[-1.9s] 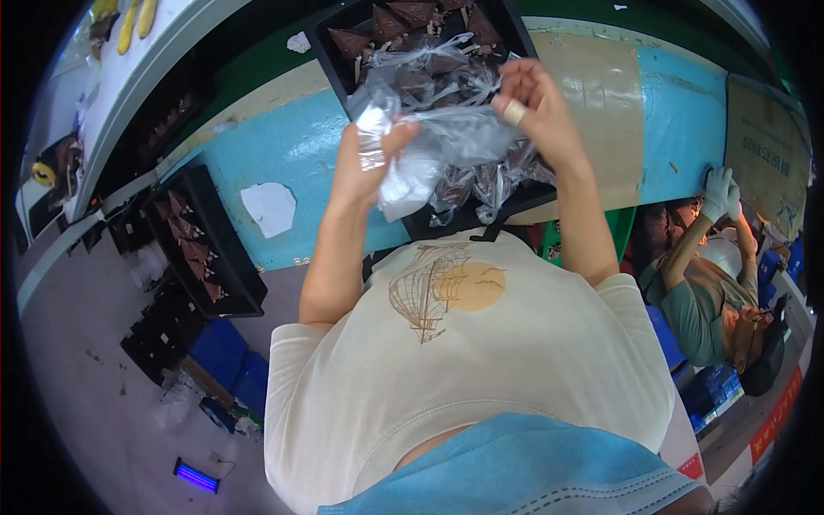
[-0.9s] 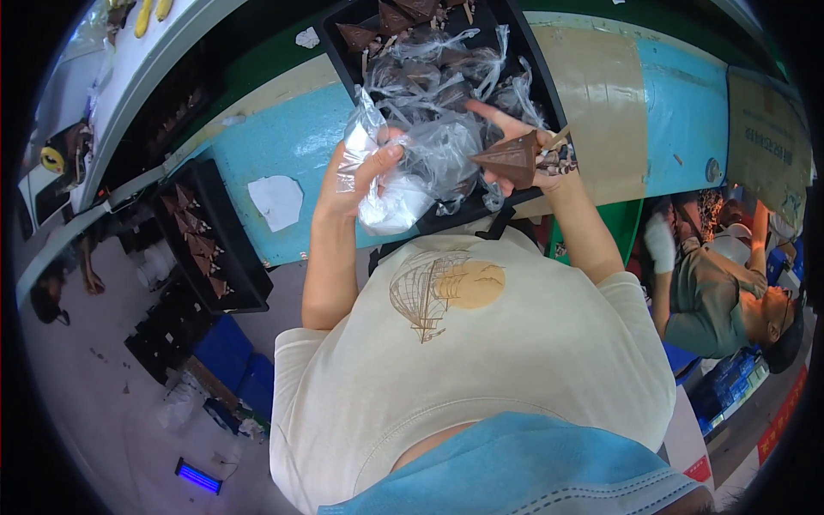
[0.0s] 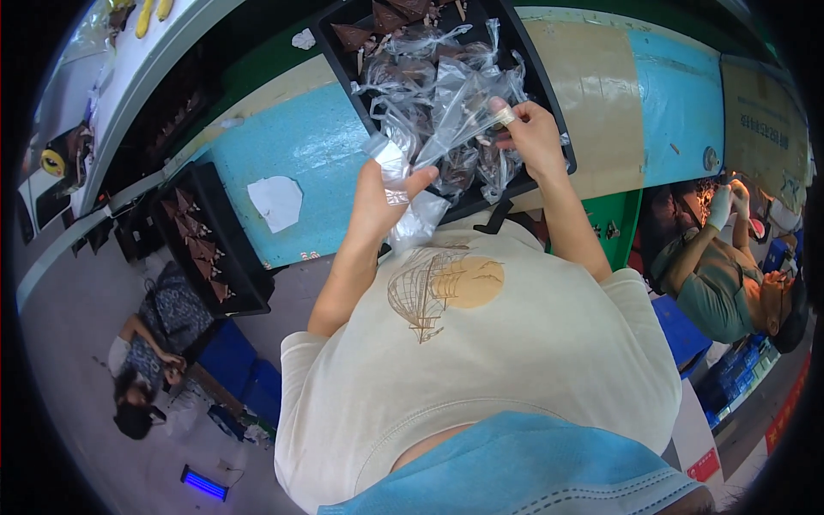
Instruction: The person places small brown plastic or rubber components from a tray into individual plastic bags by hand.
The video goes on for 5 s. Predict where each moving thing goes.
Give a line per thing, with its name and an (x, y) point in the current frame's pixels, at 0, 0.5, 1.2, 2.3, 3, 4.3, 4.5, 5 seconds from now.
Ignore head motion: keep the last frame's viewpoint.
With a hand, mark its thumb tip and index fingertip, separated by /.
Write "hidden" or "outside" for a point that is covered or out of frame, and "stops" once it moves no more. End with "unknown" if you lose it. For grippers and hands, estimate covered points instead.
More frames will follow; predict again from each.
bundle of plastic bags: (409, 200) (396, 198) (427, 199) (397, 166) (389, 131) (424, 182) (417, 185) (411, 167)
brown cone-shaped component: (469, 134) (447, 131) hidden hidden (472, 94) hidden hidden hidden
clear plastic bag: (457, 126) (453, 134) (464, 169) (442, 159) (464, 95) hidden hidden hidden
clear plastic bag: hidden hidden hidden hidden hidden (459, 119) (469, 126) (437, 114)
left hand: (434, 173)/(419, 153) (409, 169)/(398, 136) (455, 186)/(455, 179) (444, 167)/(439, 150) (433, 117)/(423, 107) (426, 157)/(428, 132) (428, 139)/(428, 124) (433, 136)/(416, 135)
right hand: (493, 104)/(503, 122) (517, 145)/(524, 136) (470, 159)/(467, 148) (466, 159)/(442, 125) (495, 64)/(493, 64) (506, 87)/(495, 101) (517, 84)/(499, 94) (436, 165)/(441, 138)

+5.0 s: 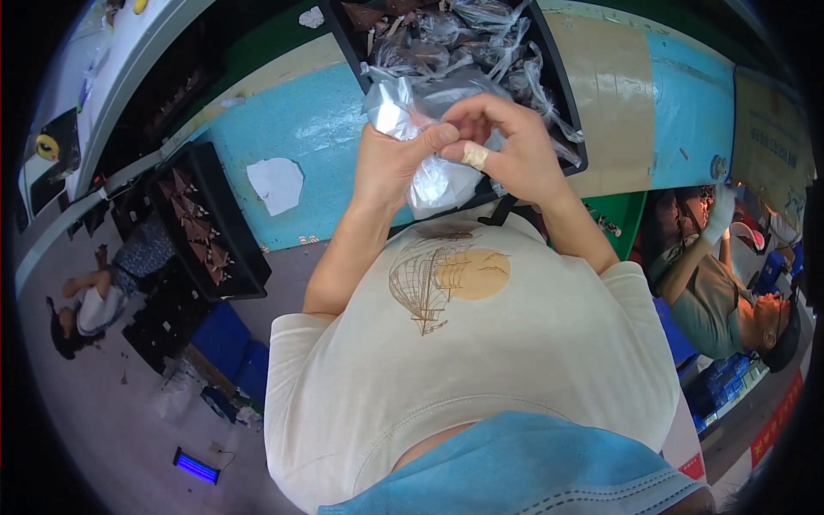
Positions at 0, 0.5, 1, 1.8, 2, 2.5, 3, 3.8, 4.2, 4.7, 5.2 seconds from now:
bundle of plastic bags: (422, 157) (375, 157) (388, 133) (385, 150) (388, 156) (401, 180) (404, 170) (423, 165) (433, 171) (392, 174) (427, 138)
brown cone-shaped component: hidden hidden hidden (498, 4) (495, 116) (487, 147) (476, 139) (485, 134) (473, 136) (485, 132) (486, 128)
clear plastic bag: (453, 103) (445, 111) (445, 111) (420, 101) (431, 110) (431, 119) (435, 118) (463, 126) (473, 136) (475, 132) (482, 133)
left hand: (448, 125)/(430, 123) (398, 134)/(388, 139) (424, 112)/(413, 103) (397, 105)/(391, 99) (403, 114)/(397, 104) (435, 164)/(440, 121) (429, 147)/(432, 116) (450, 142)/(444, 137) (448, 129)/(443, 126) (414, 141)/(409, 135) (489, 169)/(444, 150)
right hand: (449, 156)/(455, 128) (511, 78)/(509, 82) (476, 94)/(477, 68) outside (517, 103)/(481, 64) (500, 133)/(451, 104) (483, 122)/(459, 114) (495, 107)/(500, 125) (504, 115)/(523, 136) (537, 134)/(552, 135) (523, 138)/(527, 127)

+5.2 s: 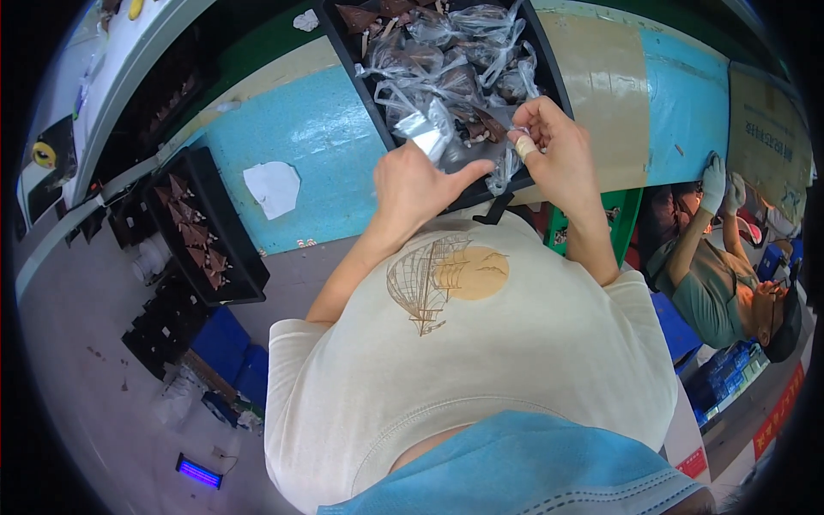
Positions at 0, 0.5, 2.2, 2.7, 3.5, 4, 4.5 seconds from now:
bundle of plastic bags: (422, 139) (403, 176) (381, 130) (386, 109) (431, 143) (444, 154) (442, 167)
brown cone-shaped component: (480, 127) (479, 135) hidden (475, 93) hidden hidden hidden
clear plastic bag: (476, 133) (479, 134) (448, 137) (467, 89) hidden hidden hidden
left hand: (485, 168)/(439, 151) (433, 143)/(427, 137) (441, 133)/(433, 120) (443, 94)/(441, 85) (424, 99)/(426, 79) (464, 140)/(455, 107) (442, 140)/(449, 109)
right hand: (518, 137)/(521, 126) (549, 135)/(546, 117) (466, 148)/(456, 111) (478, 55)/(476, 62) (459, 120)/(457, 125) (473, 122)/(479, 127) (512, 81)/(497, 85)

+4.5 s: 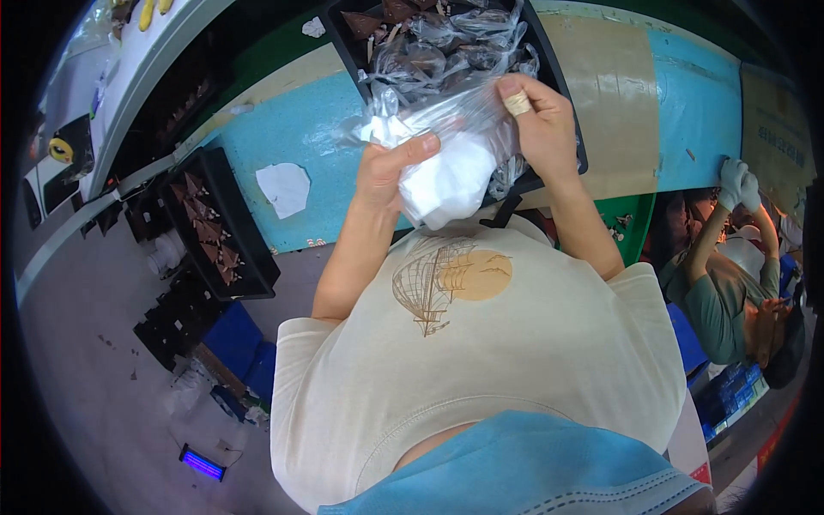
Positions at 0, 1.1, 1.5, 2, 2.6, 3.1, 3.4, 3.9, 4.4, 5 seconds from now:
bundle of plastic bags: (435, 170) (416, 162) (422, 171) (384, 165) (378, 139) (380, 154) (361, 174) (373, 185) (402, 184) (397, 196)
brown cone-shaped component: outside outside outside outside outside outside (506, 98) (449, 161) (452, 132) (447, 146)
clear plastic bag: (457, 109) (471, 108) (435, 117) (458, 116) (428, 86) (412, 93) (401, 108) (414, 134) (450, 128) (454, 141)
left hand: (433, 144)/(443, 113) (445, 133)/(430, 121) (449, 135)/(433, 125) (411, 140)/(395, 137) (393, 107)/(387, 109) (390, 116)/(386, 119) (367, 118)/(373, 119) (381, 141)/(389, 133) (424, 158)/(427, 150) (418, 169)/(410, 146)
right hand: (506, 84)/(493, 89) (509, 71)/(524, 68) (453, 156)/(453, 138) (508, 78)/(511, 75) (448, 5)/outside outside (531, 84)/(467, 40) (448, 143)/(431, 145) (485, 105)/(479, 131) (504, 137)/(514, 138)

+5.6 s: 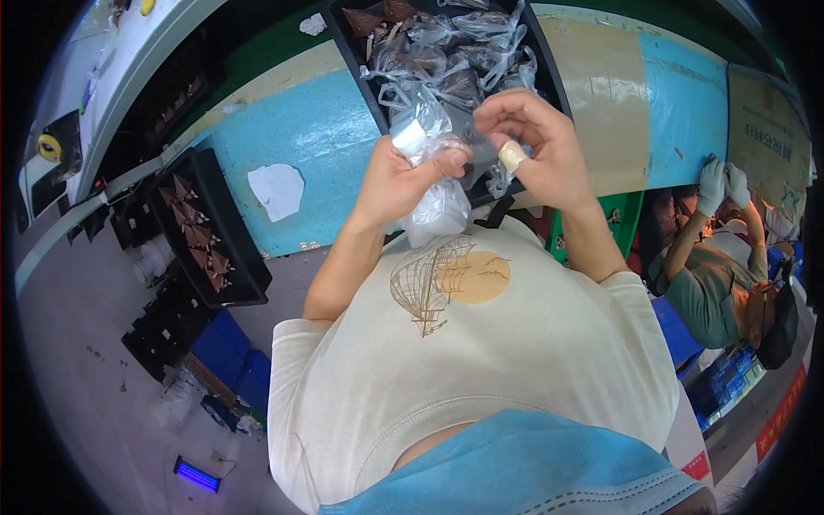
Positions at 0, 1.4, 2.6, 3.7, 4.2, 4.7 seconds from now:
bundle of plastic bags: (430, 180) (392, 154) (430, 167) (430, 159) (434, 155) (401, 155)
clear plastic bag: (474, 144) (456, 135) hidden hidden hidden hidden
clear plastic bag: hidden hidden (475, 118) (444, 110) (466, 110) (462, 103)
left hand: (462, 159)/(461, 154) (445, 137)/(441, 126) (453, 144)/(446, 115) (454, 132)/(447, 120) (472, 137)/(461, 133) (408, 119)/(406, 119)
right hand: (493, 145)/(482, 124) (466, 135)/(462, 96) (502, 103)/(494, 104) (465, 139)/(461, 119) (463, 144)/(465, 135) (492, 96)/(485, 92)

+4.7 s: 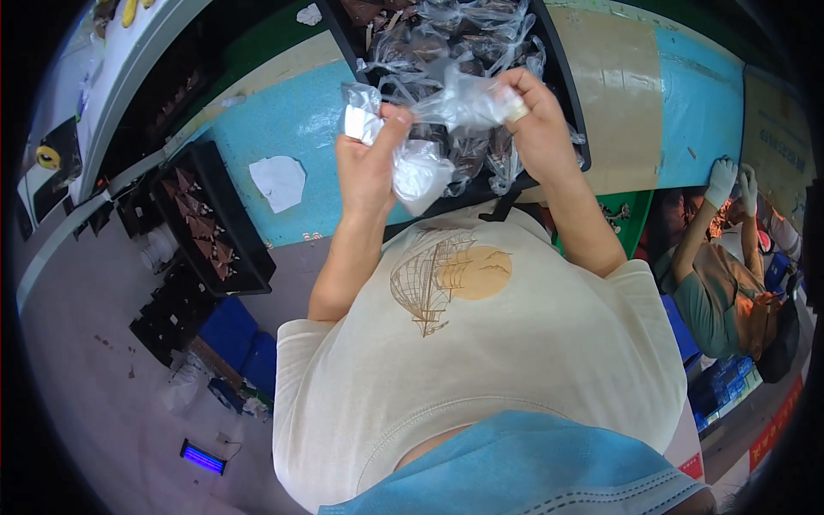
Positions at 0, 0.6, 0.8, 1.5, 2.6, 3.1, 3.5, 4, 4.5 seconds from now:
bundle of plastic bags: (399, 154) (413, 112) (400, 139) (358, 162) (393, 189) (400, 191) (408, 180) (431, 181) (422, 189)
brown cone-shaped component: (363, 12) (363, 12) (363, 12) (356, 15) (453, 158) (455, 104) (461, 116) hidden hidden
clear plastic bag: (463, 100) (453, 107) (453, 106) (392, 94) (422, 127) (447, 115) (461, 117) (468, 153) (463, 163)
left hand: (406, 117)/(404, 117) (476, 131)/(448, 110) (413, 99)/(413, 101) (354, 113)/(361, 117) (412, 152)/(420, 144) (412, 150)/(420, 150) (439, 159)/(427, 114) (459, 157)/(463, 157) (453, 165)/(462, 158)
right hand: (496, 92)/(488, 87) (464, 84)/(465, 82) (477, 70)/(484, 63) (370, 25)/outside (426, 126)/(449, 127) (500, 92)/(497, 98) (507, 120)/(510, 116) (482, 147)/(471, 126) (475, 164)/(478, 161)

